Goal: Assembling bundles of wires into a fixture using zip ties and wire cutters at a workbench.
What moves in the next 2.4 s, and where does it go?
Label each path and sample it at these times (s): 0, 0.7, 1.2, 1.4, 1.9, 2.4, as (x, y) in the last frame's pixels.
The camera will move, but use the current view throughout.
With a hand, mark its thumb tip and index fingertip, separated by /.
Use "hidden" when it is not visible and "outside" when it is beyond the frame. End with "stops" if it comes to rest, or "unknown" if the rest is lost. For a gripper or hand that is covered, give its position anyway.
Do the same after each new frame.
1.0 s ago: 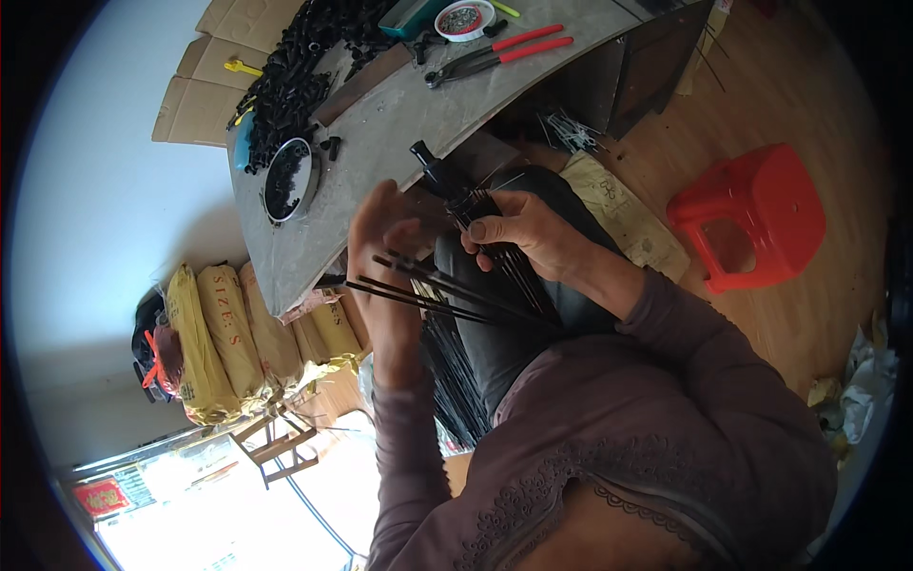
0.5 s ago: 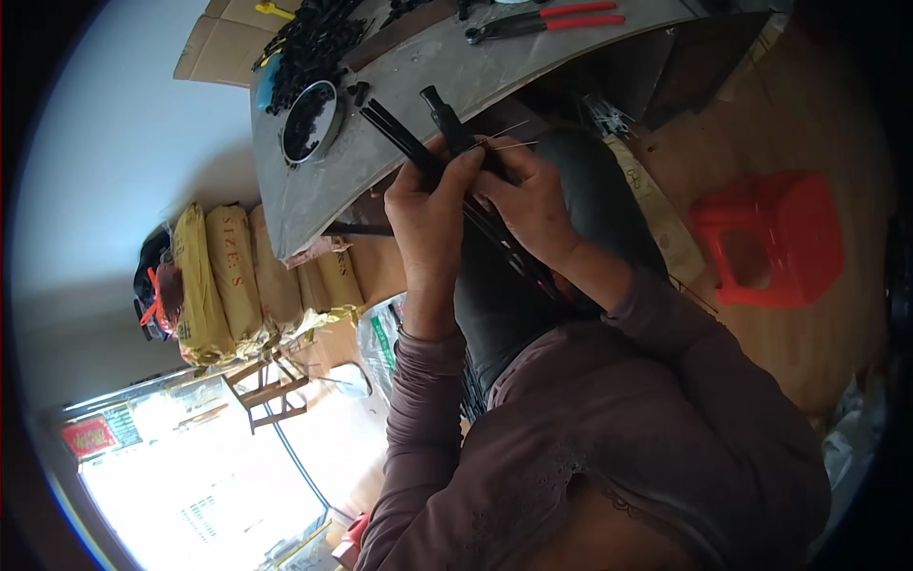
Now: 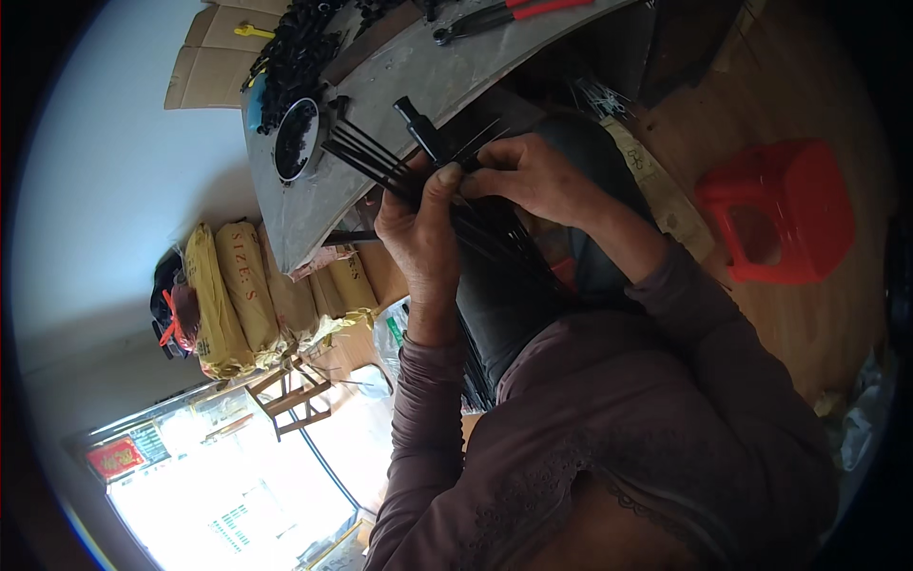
left hand: (449, 171)/(435, 154) (447, 172)/(440, 154) (431, 169)/(428, 156) stops

